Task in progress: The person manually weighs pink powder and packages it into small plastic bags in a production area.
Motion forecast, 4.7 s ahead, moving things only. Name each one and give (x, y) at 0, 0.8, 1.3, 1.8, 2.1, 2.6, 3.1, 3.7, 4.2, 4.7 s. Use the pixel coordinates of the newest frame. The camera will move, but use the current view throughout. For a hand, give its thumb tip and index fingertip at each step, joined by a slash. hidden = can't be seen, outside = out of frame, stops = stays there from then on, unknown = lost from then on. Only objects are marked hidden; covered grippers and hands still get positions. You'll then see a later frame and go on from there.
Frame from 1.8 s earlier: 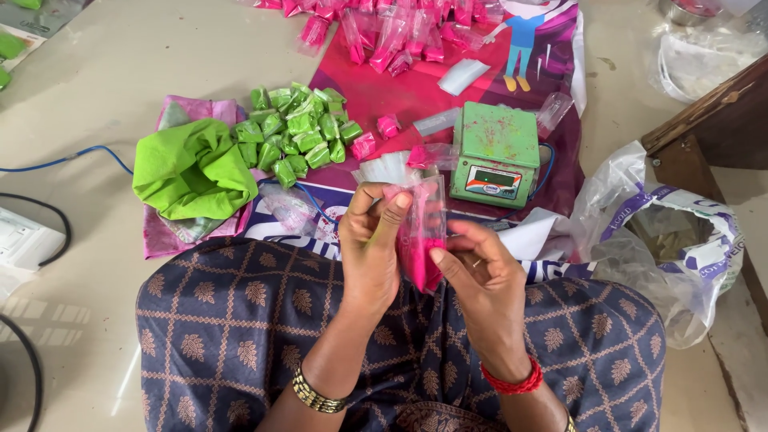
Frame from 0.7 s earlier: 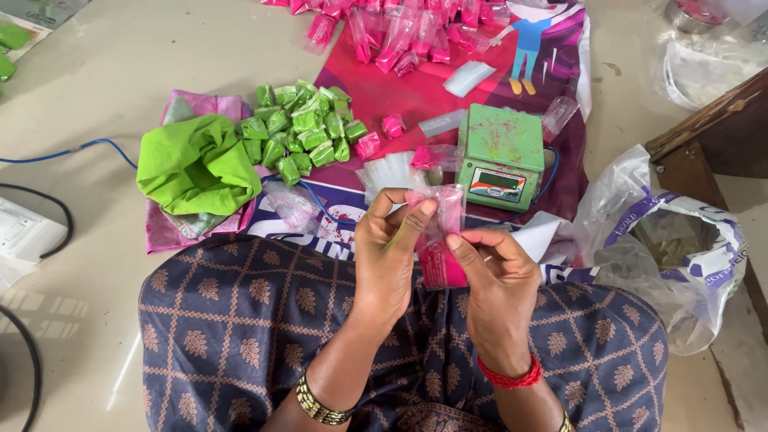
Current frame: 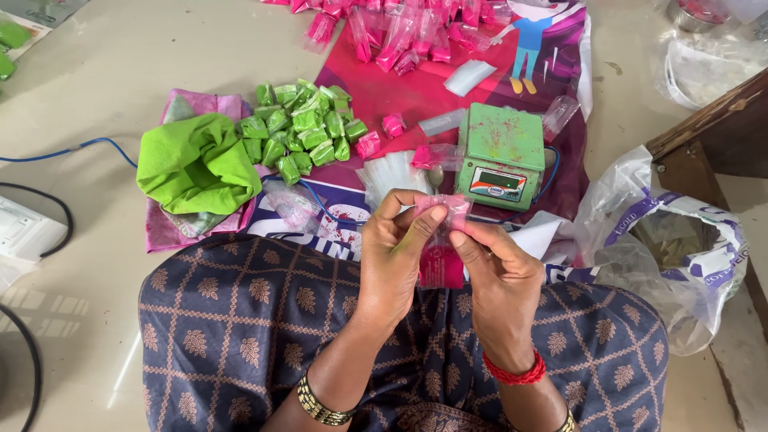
small clear plastic bag of pink powder: (440, 240) (446, 218) (479, 218) (470, 241) (452, 200) (454, 213) (449, 213) (444, 217) (435, 207) (421, 154)
left hand: (439, 210)/(435, 207) (447, 191)/(446, 186) (456, 186)/(470, 148) (467, 214)/(473, 214) (447, 195)/(449, 194) (440, 199)/(446, 193) (444, 199)/(446, 197) (443, 196)/(446, 187) (437, 188)/(432, 175) (354, 150)/(359, 139)
right hand: (455, 240)/(458, 219) (455, 219)/(454, 203) (492, 194)/(482, 188) (470, 222)/(453, 212) (478, 207)/(470, 180) (467, 204)/(465, 197) (464, 209)/(462, 204) (458, 214)/(452, 200) (444, 208)/(440, 196) (427, 135)/(427, 132)

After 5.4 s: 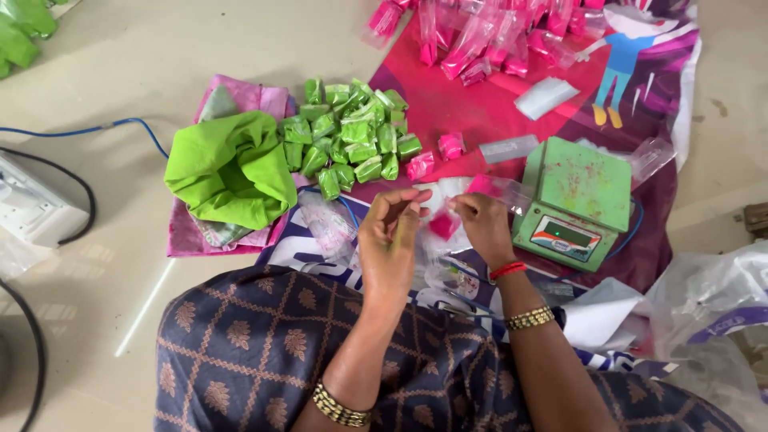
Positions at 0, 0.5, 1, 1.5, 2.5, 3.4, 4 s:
small clear plastic bag of pink powder: (445, 220) (451, 238) (486, 257) (497, 288) (504, 292) (487, 271) (493, 273)
left hand: (415, 204)/(418, 192) (416, 208)/(421, 196) (484, 286)/(471, 214) (501, 286)/(501, 268) (502, 282)/(500, 275) (484, 262)/(480, 254) (489, 271)/(489, 261)
right hand: (451, 202)/(455, 199) (454, 223)/(454, 220) (504, 238)/(497, 229) (517, 261)/(509, 256) (511, 263)/(507, 254) (504, 265)/(521, 256) (507, 265)/(508, 246)

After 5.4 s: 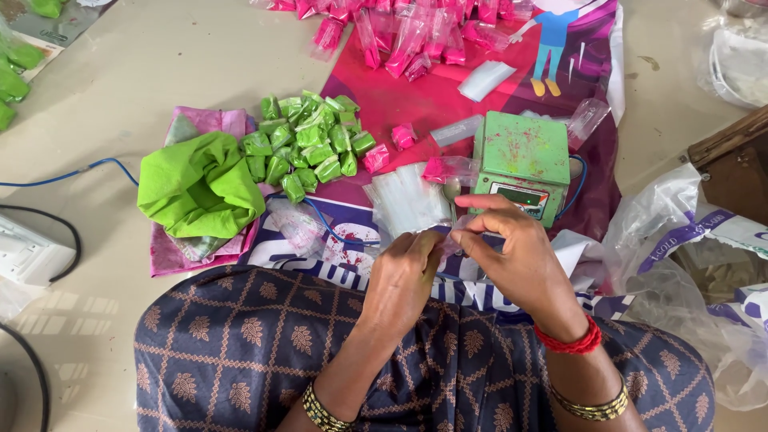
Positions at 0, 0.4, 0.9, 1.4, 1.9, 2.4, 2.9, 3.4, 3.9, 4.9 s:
small clear plastic bag of pink powder: (449, 244) (443, 253) (444, 262) (443, 261) (447, 259) (459, 270) (460, 269) (455, 266) (448, 265) (447, 264)
left hand: (438, 249)/(436, 239) (436, 253)/(432, 238) (444, 257)/(441, 241) (440, 250)/(442, 245) (443, 250)/(442, 241) (454, 264)/(455, 250) (458, 263)/(452, 237) (450, 260)/(450, 249) (434, 252)/(436, 247) (447, 250)/(444, 246)
right hand: (459, 238)/(465, 237) (478, 207)/(476, 204) (451, 250)/(457, 237) (454, 238)/(456, 229) (464, 235)/(456, 237) (478, 250)/(470, 239) (477, 248)/(462, 241) (469, 236)/(465, 227) (453, 263)/(456, 242) (453, 237)/(455, 233)

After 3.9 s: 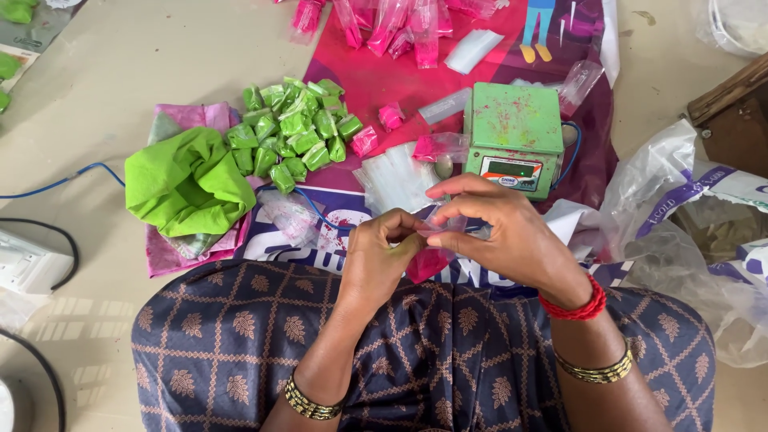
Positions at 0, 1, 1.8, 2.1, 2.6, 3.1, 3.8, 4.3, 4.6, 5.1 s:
small clear plastic bag of pink powder: (433, 248) (432, 248) (440, 232) (448, 230) (429, 241) (425, 239) (430, 245) (435, 248) (438, 246) (441, 239)
left hand: (420, 236)/(422, 230) (432, 233)/(429, 229) (432, 232)/(432, 221) (433, 237)/(436, 221) (423, 224)/(424, 224) (418, 221)/(419, 224) (426, 225)/(425, 225) (431, 230)/(432, 226) (431, 228)/(434, 226) (447, 239)/(438, 214)
right hand: (435, 246)/(437, 225) (435, 220)/(438, 215) (446, 201)/(456, 199) (454, 194)/(463, 192) (436, 208)/(439, 202) (435, 220)/(428, 190) (445, 220)/(442, 210) (446, 211)/(445, 205) (444, 208)/(446, 202) (443, 195)/(451, 192)

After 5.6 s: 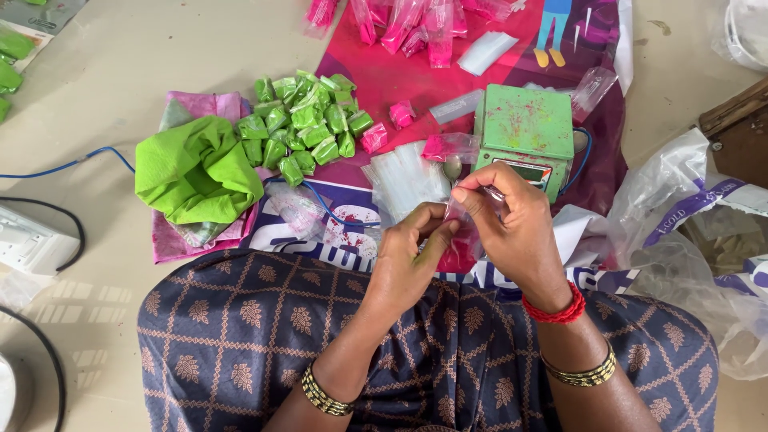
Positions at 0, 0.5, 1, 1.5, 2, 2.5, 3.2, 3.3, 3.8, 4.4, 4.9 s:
small clear plastic bag of pink powder: (460, 234) (423, 208) (429, 212) (441, 213) (470, 214) (459, 223) (456, 222) (456, 222) (453, 219) (456, 219) (460, 219)
left hand: (453, 226)/(453, 219) (412, 198)/(417, 194) (417, 201)/(423, 199) (429, 201)/(435, 200) (462, 197)/(469, 189) (447, 196)/(459, 187) (436, 198)/(452, 199) (436, 198)/(451, 201) (430, 201)/(450, 200) (429, 202)/(449, 202) (438, 191)/(452, 194)
right hand: (457, 191)/(465, 188) (450, 211)/(454, 186) (452, 203)/(453, 195) (456, 207)/(458, 185) (491, 199)/(487, 181) (482, 196)/(476, 189) (476, 201)/(466, 200) (477, 199)/(466, 199) (484, 203)/(466, 198) (467, 207)/(477, 196) (474, 205)/(478, 187)

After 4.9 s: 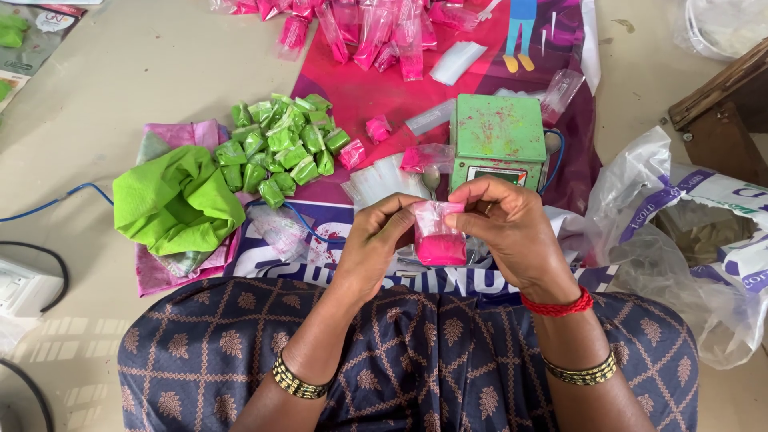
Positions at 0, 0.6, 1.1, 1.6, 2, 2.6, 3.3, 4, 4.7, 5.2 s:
small clear plastic bag of pink powder: (438, 235) (439, 238) (437, 240) (433, 238) (431, 238) (433, 230) (431, 232) (434, 230) (434, 231) (424, 228)
left hand: (414, 209)/(429, 210) (430, 222)/(437, 219) (429, 221)/(436, 219) (424, 221)/(432, 219) (419, 220)/(429, 209) (411, 216)/(424, 201) (423, 219)/(426, 204) (429, 221)/(429, 204) (424, 220)/(429, 217) (411, 215)/(419, 209)
right hand: (450, 220)/(453, 202) (450, 219)/(450, 206) (445, 225)/(444, 212) (443, 220)/(439, 208) (441, 221)/(438, 210) (452, 214)/(441, 209) (456, 218)/(437, 213) (442, 219)/(443, 208) (440, 218)/(436, 208) (446, 226)/(430, 211)

